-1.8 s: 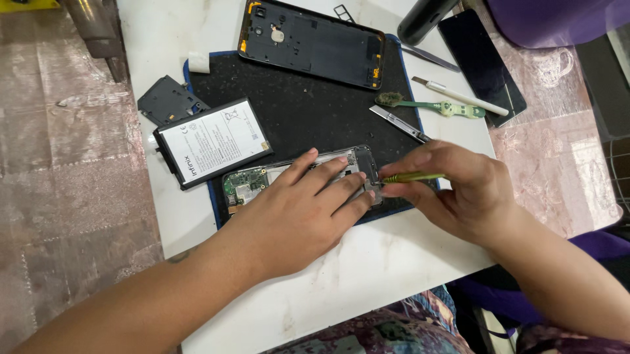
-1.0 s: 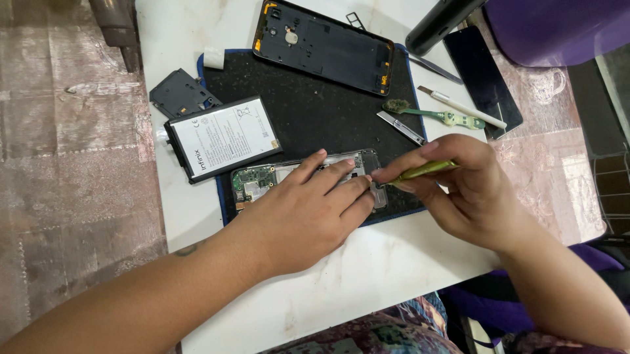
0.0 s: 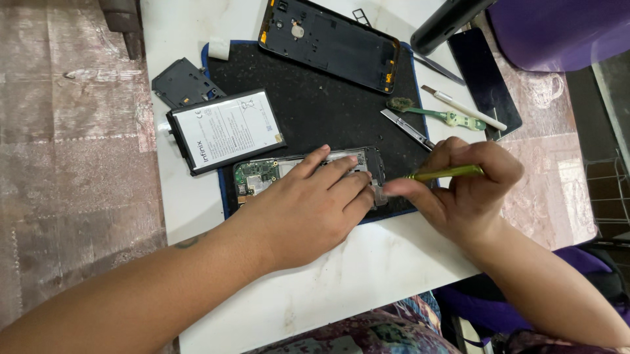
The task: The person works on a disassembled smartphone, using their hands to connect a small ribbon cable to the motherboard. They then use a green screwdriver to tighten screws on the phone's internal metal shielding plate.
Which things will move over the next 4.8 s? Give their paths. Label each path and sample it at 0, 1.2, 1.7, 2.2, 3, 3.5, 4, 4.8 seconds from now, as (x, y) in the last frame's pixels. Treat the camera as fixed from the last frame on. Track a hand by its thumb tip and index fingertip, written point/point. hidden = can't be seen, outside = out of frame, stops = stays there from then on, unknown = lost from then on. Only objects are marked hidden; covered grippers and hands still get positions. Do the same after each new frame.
green precision screwdriver: (441, 174) (432, 165) (431, 170) (403, 7) outside (442, 65) (444, 160) (448, 165)
right hand: (396, 192)/(457, 150) (414, 184)/(454, 147) (412, 186)/(449, 141) (376, 34)/outside (346, 28)/outside (417, 85)/(475, 9) (427, 176)/(464, 119) (422, 181)/(470, 132)

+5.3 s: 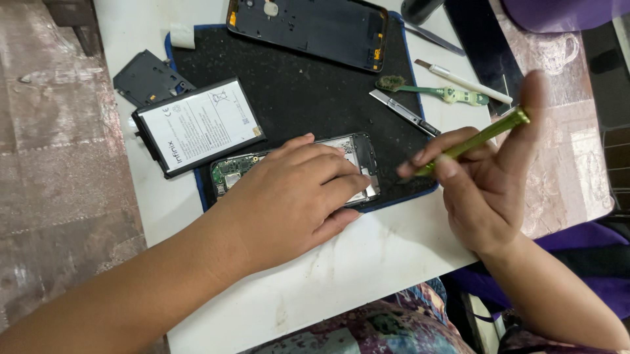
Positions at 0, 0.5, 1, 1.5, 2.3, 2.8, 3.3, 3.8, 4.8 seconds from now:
green precision screwdriver: (469, 145) (397, 178) (393, 178) (391, 180) (391, 178) (381, 186) (385, 206) (382, 213) (448, 186)
left hand: (353, 220)/(360, 187) (347, 218)/(354, 185) (346, 214)/(351, 184) (346, 209)/(352, 183) (353, 221)/(357, 194) (347, 211)/(349, 194) (338, 205)/(344, 196) (337, 206)/(338, 197) (341, 212)/(357, 202)
right hand: (452, 165)/(531, 92) (396, 187)/(390, 175) (393, 186)/(386, 173) (388, 186)/(384, 175) (392, 182)/(387, 173) (393, 190)/(383, 177) (399, 203)/(378, 194) (391, 201)/(376, 194) (440, 189)/(438, 176)

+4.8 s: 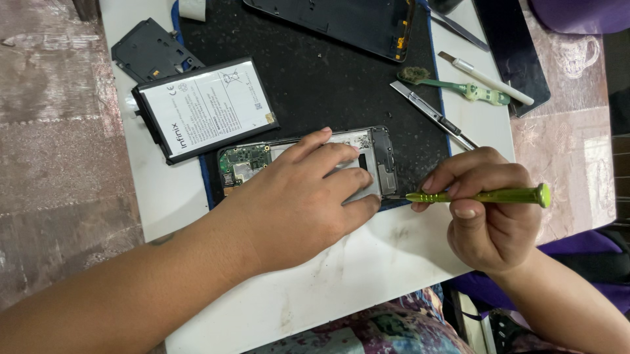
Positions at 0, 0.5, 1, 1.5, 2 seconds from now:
green precision screwdriver: (472, 197) (468, 194) (466, 193) (424, 204) (441, 197)
left hand: (352, 213)/(369, 203) (352, 213)/(369, 201) (350, 210)/(369, 198) (352, 212)/(373, 202) (350, 214)/(380, 195)
right hand: (465, 199)/(462, 185) (460, 198)/(457, 184) (433, 202)/(472, 160) (436, 223)/(448, 186) (445, 228)/(462, 212)

